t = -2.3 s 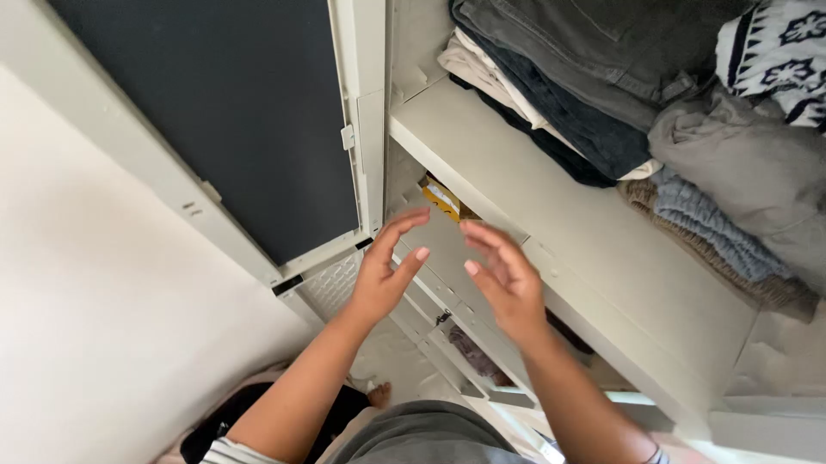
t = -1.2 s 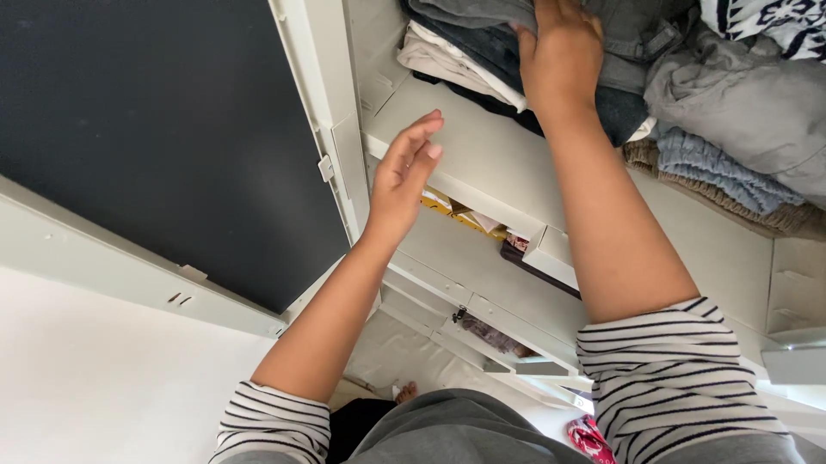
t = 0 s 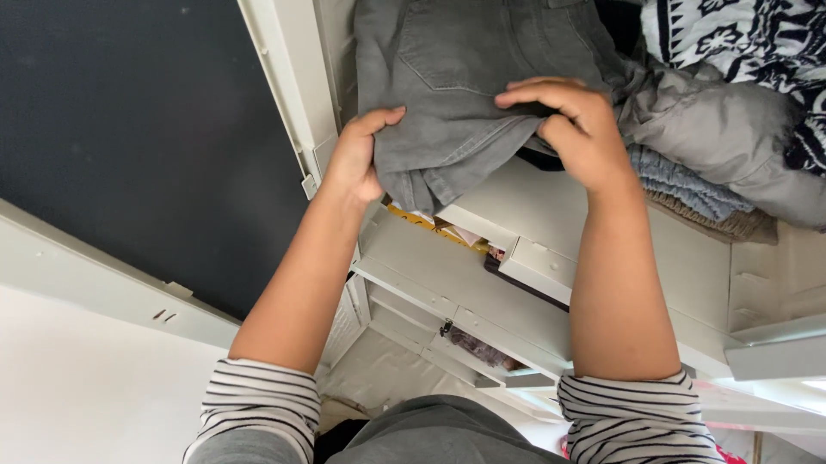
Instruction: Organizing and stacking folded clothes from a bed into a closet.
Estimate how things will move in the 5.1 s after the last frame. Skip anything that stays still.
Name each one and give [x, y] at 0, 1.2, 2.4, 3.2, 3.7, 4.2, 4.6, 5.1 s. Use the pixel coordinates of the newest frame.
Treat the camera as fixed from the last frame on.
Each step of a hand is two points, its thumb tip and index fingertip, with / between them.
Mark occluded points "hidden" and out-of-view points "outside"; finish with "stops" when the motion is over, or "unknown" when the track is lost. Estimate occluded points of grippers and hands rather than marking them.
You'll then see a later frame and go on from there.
folded gray pants: [478, 71] [451, 212] [399, 312] outside outside outside outside outside
left hand: [397, 109]/[417, 109] [362, 267]/[373, 250] [216, 399]/[273, 328] outside outside outside outside outside
right hand: [551, 131]/[507, 102] [550, 159]/[574, 136] [494, 231]/[456, 232] [377, 367]/[352, 402] outside outside outside outside

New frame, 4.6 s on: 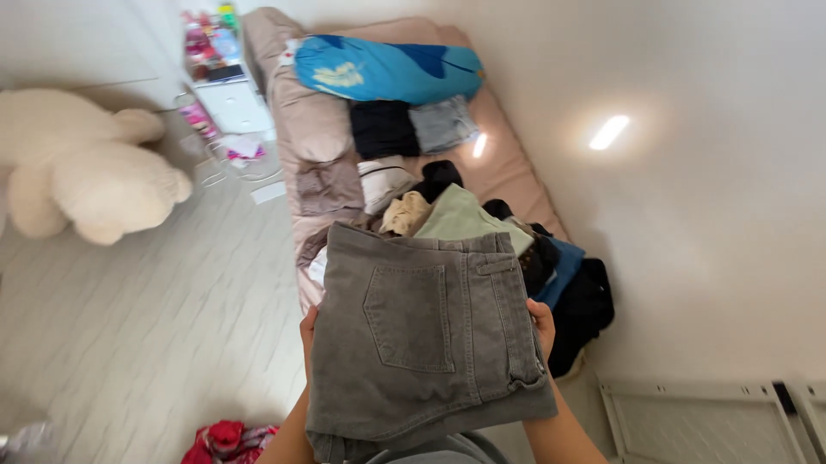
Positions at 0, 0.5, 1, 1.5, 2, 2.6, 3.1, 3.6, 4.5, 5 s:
folded gray pants: [426, 335] [394, 373] [310, 354] [206, 330] [180, 308] [191, 236] [167, 187] [100, 113] [205, 7] outside
left hand: [309, 311]/[339, 302] [263, 380]/[305, 349] [178, 372]/[226, 343] [65, 357]/[131, 332] [47, 338]/[109, 315] [53, 249]/[122, 238] [36, 184]/[103, 182] outside/[56, 101] outside outside
right hand: [528, 301]/[500, 285] [492, 304]/[462, 301] [405, 281]/[373, 285] [284, 248]/[257, 252] [256, 232]/[227, 238] [278, 167]/[253, 174] [258, 131]/[234, 132] [198, 81]/[178, 81] [286, 0]/outside outside

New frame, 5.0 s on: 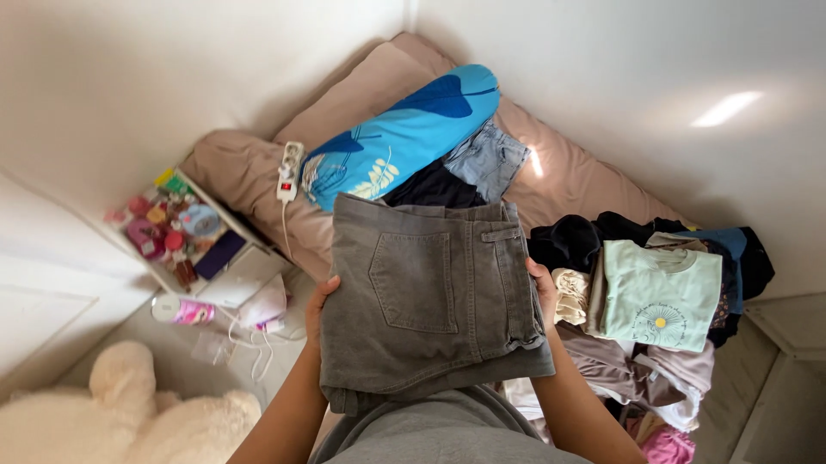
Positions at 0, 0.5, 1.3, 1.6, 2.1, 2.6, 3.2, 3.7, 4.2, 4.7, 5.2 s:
folded gray pants: [432, 299] [406, 246] [483, 176] [495, 145] [510, 133] [483, 182] [514, 166] [531, 142] [512, 151] stops
left hand: [337, 278]/[367, 274] [337, 205]/[352, 215] [435, 165]/[447, 187] [411, 141]/[454, 172] [488, 156]/[493, 143] [455, 148]/[459, 153] [486, 160]/[490, 155] [512, 122]/[511, 112] [500, 171]/[500, 152] [486, 185]/[487, 170] [489, 197]/[491, 188]
right hand: [529, 260]/[503, 257] [477, 240]/[476, 234] [524, 157]/[528, 141] [543, 147]/[542, 131] [537, 125]/[534, 104] [537, 215]/[527, 213] [536, 191]/[553, 177] [562, 155]/[568, 146] [525, 185]/[537, 169] [509, 199]/[526, 190] [511, 208]/[533, 195]

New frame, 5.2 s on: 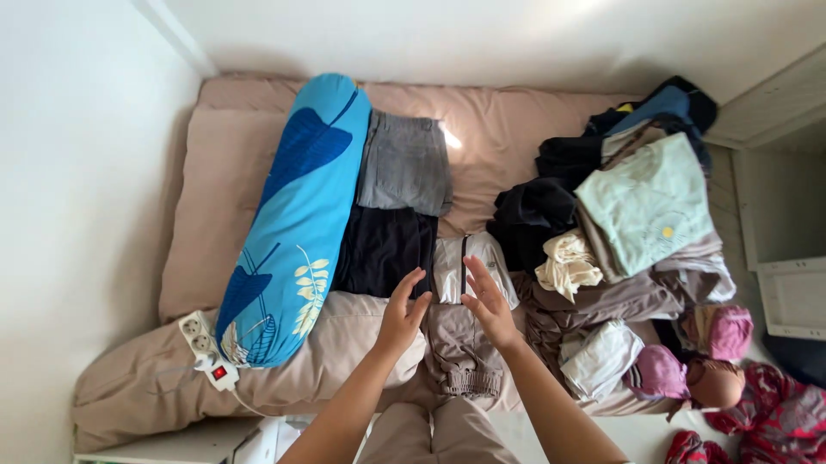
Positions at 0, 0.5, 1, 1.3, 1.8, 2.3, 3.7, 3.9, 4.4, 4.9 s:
left hand: [429, 294]/[422, 273] [458, 372]/[454, 329] outside/[596, 433] outside outside outside outside outside outside outside
right hand: [463, 297]/[474, 255] [538, 398]/[558, 342] outside outside outside outside outside outside outside outside

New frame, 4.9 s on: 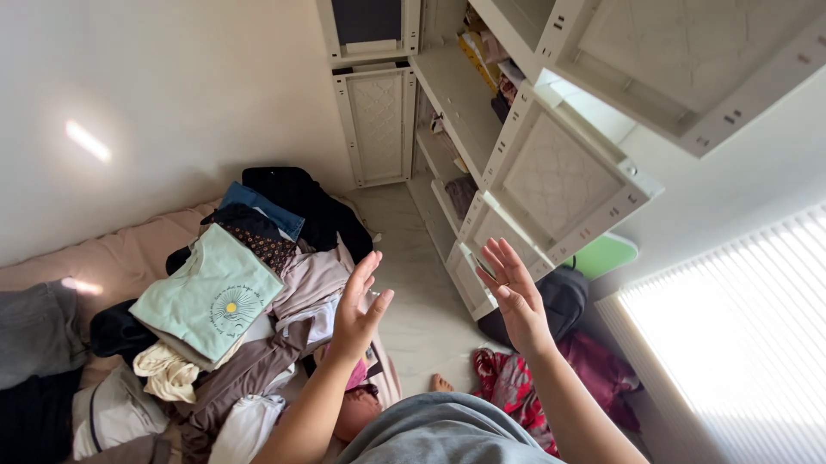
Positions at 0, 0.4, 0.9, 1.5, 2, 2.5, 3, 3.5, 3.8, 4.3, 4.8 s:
left hand: [389, 295]/[372, 256] [423, 256]/[402, 222] [400, 204]/[382, 177] [385, 94]/[373, 69] [415, 43]/[407, 19] [435, 13]/outside outside outside outside outside outside
right hand: [502, 288]/[500, 239] [532, 234]/[523, 192] [503, 173]/[494, 140] [454, 68]/[462, 43] [466, 30]/[478, 8] [468, 19]/outside outside outside outside outside outside

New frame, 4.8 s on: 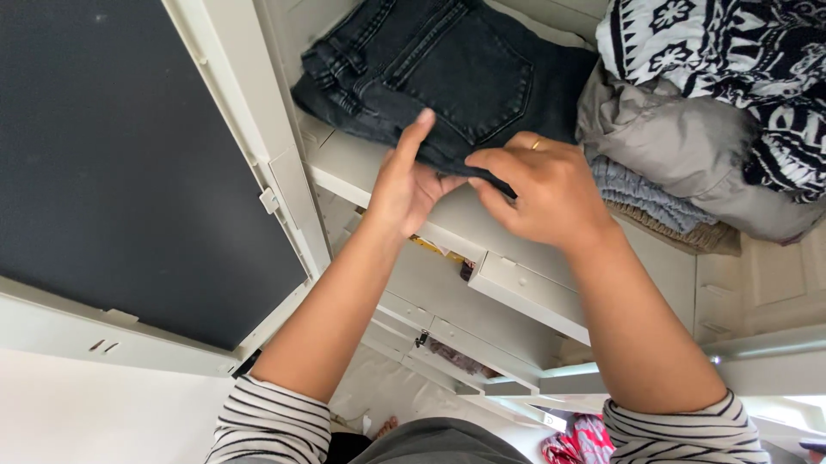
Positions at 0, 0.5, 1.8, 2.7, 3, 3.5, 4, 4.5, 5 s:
folded dark denim jeans: [439, 77] [424, 101] [412, 189] [427, 177] [436, 184] [433, 249] [381, 294] [378, 387] outside
left hand: [423, 119]/[454, 117] [424, 154]/[435, 141] [325, 188]/[344, 191] [398, 184]/[295, 106] [339, 188]/[341, 171] [296, 348]/[325, 235] [309, 369]/[342, 298] [371, 439]/[336, 399] outside
right hand: [478, 178]/[477, 160] [503, 115]/[512, 76] [453, 157]/[480, 95] [470, 158]/[478, 107] [484, 161]/[479, 109] [503, 232]/[490, 174] [467, 309]/[459, 235] [447, 395]/[418, 320] outside/[379, 446]

